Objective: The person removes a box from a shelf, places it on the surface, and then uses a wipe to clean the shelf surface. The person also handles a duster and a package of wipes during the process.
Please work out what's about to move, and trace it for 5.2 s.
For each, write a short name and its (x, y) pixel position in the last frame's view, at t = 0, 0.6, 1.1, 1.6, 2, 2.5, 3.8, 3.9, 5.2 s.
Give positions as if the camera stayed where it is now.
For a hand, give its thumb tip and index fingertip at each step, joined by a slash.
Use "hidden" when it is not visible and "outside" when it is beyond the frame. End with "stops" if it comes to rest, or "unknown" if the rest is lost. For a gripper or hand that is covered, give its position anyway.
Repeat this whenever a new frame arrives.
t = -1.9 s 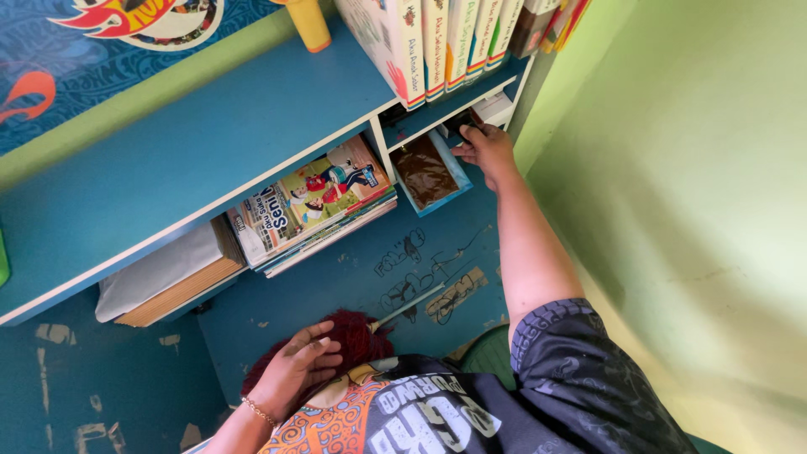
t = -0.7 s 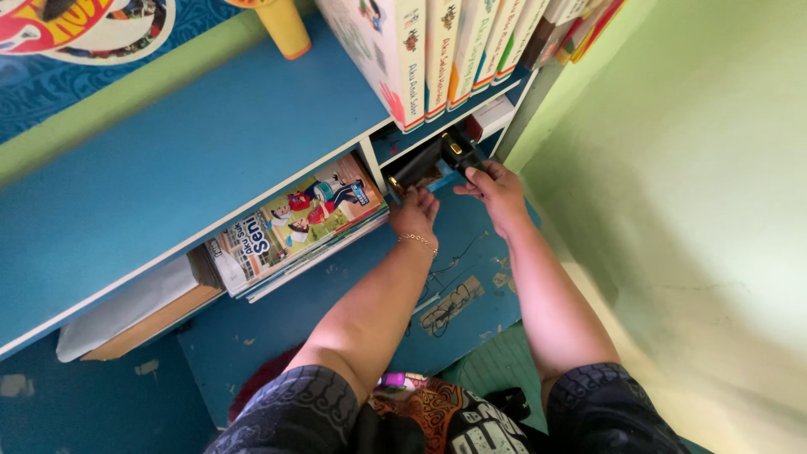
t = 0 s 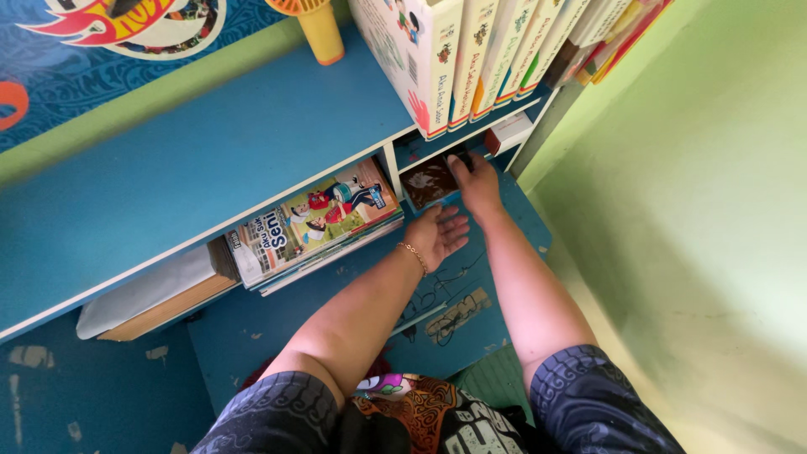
blue baby wipes pack: (441, 199) (462, 195) (472, 196) (510, 243) (489, 254) (365, 275) outside outside (226, 434)
white wet wipe: hidden hidden hidden hidden hidden hidden outside (241, 403) outside
shiny brown pouch: (427, 183) (429, 181) (418, 187) (421, 176) (413, 170) stops
left hand: (438, 204)/(456, 212) (424, 189)/(431, 186) (444, 171)/(442, 169) (432, 171)/(430, 174) (443, 288)/(464, 265) (377, 299)/(382, 277) outside/(176, 427) outside/(154, 423) (199, 449)/(241, 400)
right hand: (453, 159)/(456, 165) (483, 192)/(479, 186) (466, 200)/(466, 195) (569, 260)/(546, 243) (556, 273)/(546, 251) (399, 307)/(403, 296) (239, 408)/(230, 418) (311, 344)/(298, 350) outside

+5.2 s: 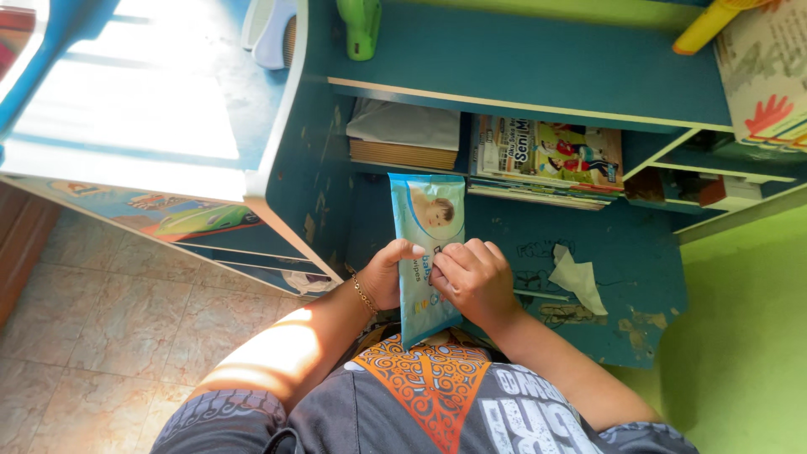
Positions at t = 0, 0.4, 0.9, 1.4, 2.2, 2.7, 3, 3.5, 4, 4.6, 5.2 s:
blue baby wipes pack: (426, 256) (404, 251) (403, 243) (408, 242) (426, 240) (428, 241) (430, 247) (422, 249) (421, 241) (434, 236) (428, 238)
white wet wipe: hidden (417, 260) (454, 237) (511, 231) (521, 260) (522, 258) (505, 242) (503, 243) (470, 292) (476, 293) (482, 294)
left hand: (415, 249)/(446, 243) (394, 255)/(423, 249) (401, 247)/(428, 233) (387, 235)/(436, 212) (400, 232)/(444, 225) (407, 232)/(448, 238) (412, 237)/(450, 244) (404, 241)/(441, 240) (410, 243)/(442, 238) (430, 255)/(429, 195) (427, 252)/(437, 216)
right hand: (435, 268)/(438, 262) (429, 267)/(433, 263) (484, 228)/(466, 218) (536, 220)/(524, 211) (434, 269)/(427, 240) (443, 263)/(429, 245) (442, 270)/(437, 263) (437, 269)/(437, 256) (460, 247)/(458, 244) (437, 253)/(442, 247) (466, 251)/(468, 250)

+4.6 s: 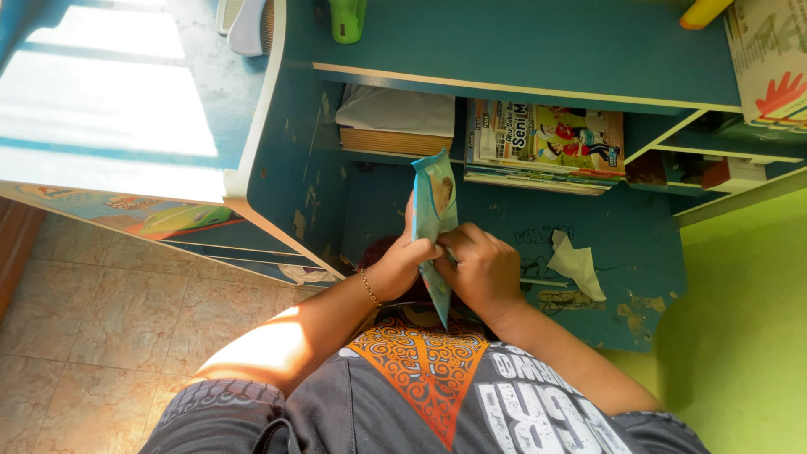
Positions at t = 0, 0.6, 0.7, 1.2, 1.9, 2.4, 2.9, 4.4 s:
blue baby wipes pack: (434, 230) (427, 231) (427, 231) (421, 229) (445, 225) (456, 213) (462, 209) (475, 241)
white wet wipe: (479, 289) (484, 289) (488, 289) (492, 297) (473, 298) (479, 300) (470, 319) (543, 265)
left hand: (430, 250)/(427, 187) (426, 246)/(436, 208) (427, 245)/(430, 203) (421, 237)/(414, 192) (452, 251)/(446, 201) (437, 235)/(435, 217) (436, 217)/(431, 207) (478, 252)/(462, 210)
right hand: (438, 248)/(442, 241) (467, 244)/(468, 244) (472, 245)/(471, 247) (468, 244)/(479, 237) (456, 242)/(455, 247) (471, 249)/(469, 260) (440, 273)/(447, 279) (492, 247)/(484, 241)

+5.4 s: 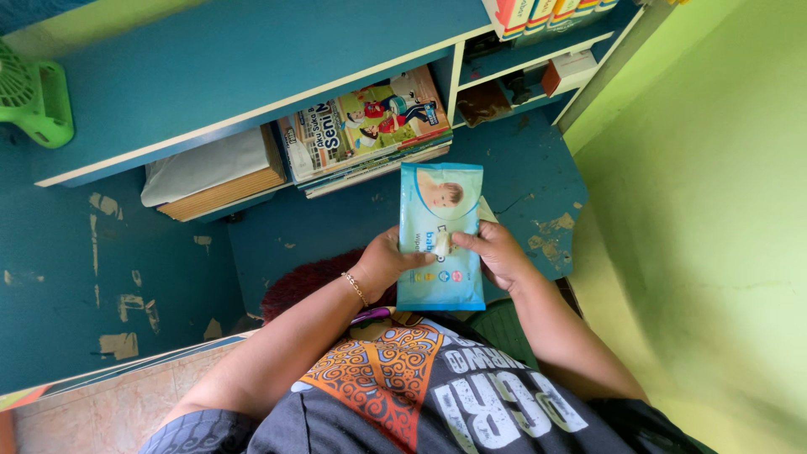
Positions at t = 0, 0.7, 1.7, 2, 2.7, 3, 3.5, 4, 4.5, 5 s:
blue baby wipes pack: (440, 237) (498, 154) (486, 136) (495, 132) (520, 160) (554, 142) (508, 110) (495, 96) (476, 81) (476, 81)
white wet wipe: (488, 212) (488, 212) (488, 212) (488, 212) (488, 212) (488, 212) (488, 212) (488, 212) (451, 226) (334, 203)
white wet wipe: (443, 220) (443, 220) (443, 220) (443, 220) (443, 220) (443, 220) (443, 220) (443, 220) (437, 230) (339, 239)
left hand: (433, 258)/(431, 237) (383, 251)/(387, 240) (368, 259)/(374, 252) (366, 262)/(373, 254) (356, 261)/(363, 252) (362, 260)/(369, 252) (356, 264)/(363, 255) (352, 263)/(360, 254) (355, 247)/(363, 238) (357, 220)/(348, 196)
right hand: (458, 233)/(449, 229) (518, 155)/(510, 154) (517, 156)/(508, 144) (512, 139)/(505, 128) (550, 185)/(549, 173) (582, 174)/(581, 159) (516, 122)/(524, 109) (497, 87)/(502, 79) (451, 241)/(449, 215) (383, 193)/(370, 188)

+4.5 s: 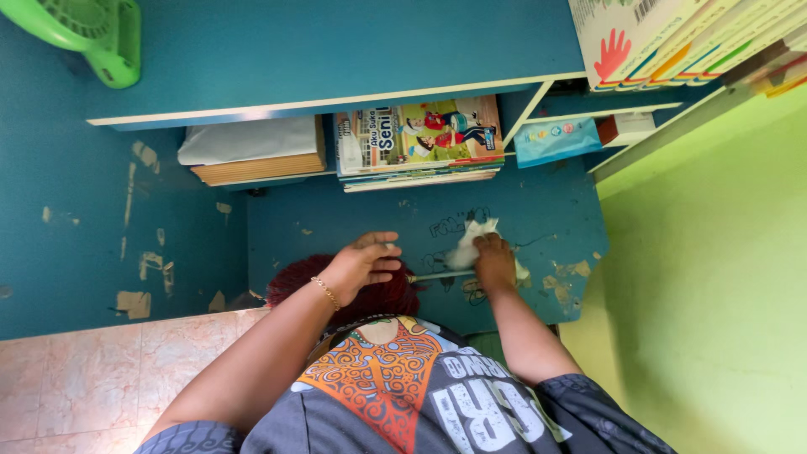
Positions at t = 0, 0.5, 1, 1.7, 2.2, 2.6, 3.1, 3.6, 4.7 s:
white wet wipe: (485, 246) (428, 197) (441, 22) outside outside (328, 1) (382, 27) (427, 20) outside
white wet wipe: (468, 246) (402, 235) (249, 167) (160, 176) (203, 138) (190, 155) (189, 154) (181, 159) (170, 173)
left hand: (387, 247)/(395, 239) (405, 224)/(398, 197) (251, 139)/(258, 113) (161, 198)/(158, 169) (206, 141)/(223, 122) (193, 151)/(207, 132) (204, 145)/(208, 129) (200, 150)/(209, 127) (205, 157)/(218, 139)
right hand: (474, 258)/(479, 232) (435, 202)/(420, 194) (489, 43)/(464, 23) (342, 31)/outside outside (343, 101)/(360, 17) (376, 125)/(416, 39) (408, 105)/(458, 24) outside

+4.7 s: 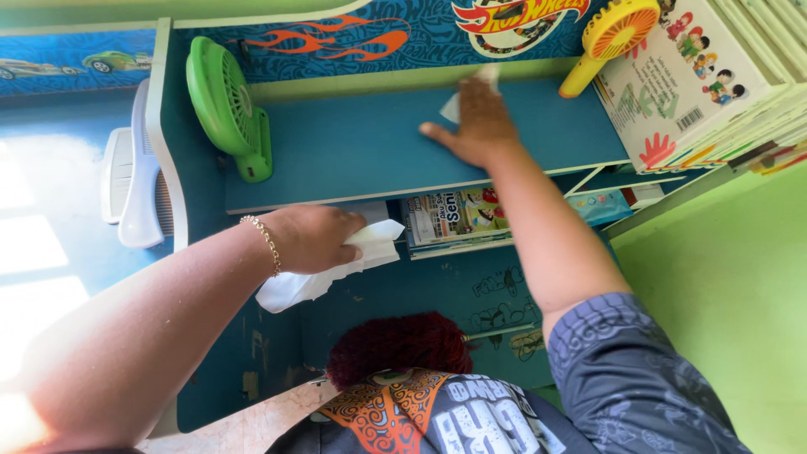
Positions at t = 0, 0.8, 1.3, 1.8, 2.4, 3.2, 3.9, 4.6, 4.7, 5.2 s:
white wet wipe: (469, 96) (337, 127) (302, 119) (510, 119) (305, 207) (455, 125) (390, 202) (392, 192) (391, 194) (390, 225)
white wet wipe: (330, 267) (330, 276) (326, 277) (319, 290) (281, 88) (235, 118) (301, 241) (301, 244) (299, 243) (290, 258)
green portable fan: (228, 107) (228, 107) (228, 107) (228, 107) (195, 52) (211, 77) (226, 101) stops
left hand: (360, 254)/(357, 236) (358, 264)/(366, 239) (351, 272)/(371, 242) (344, 285)/(352, 267) (242, 49)/(232, 36) (232, 77)/(234, 54) (360, 184)/(353, 181) (356, 181)/(350, 184) (358, 188)/(348, 189) (356, 223)/(357, 203)
right hand: (423, 128)/(464, 75) (318, 187)/(333, 124) (288, 184)/(290, 115) (462, 172)/(494, 123) (326, 222)/(283, 181) (465, 93)/(463, 94) (394, 154)/(399, 162) (424, 190)/(399, 160) (415, 202)/(389, 168) (422, 218)/(393, 193)

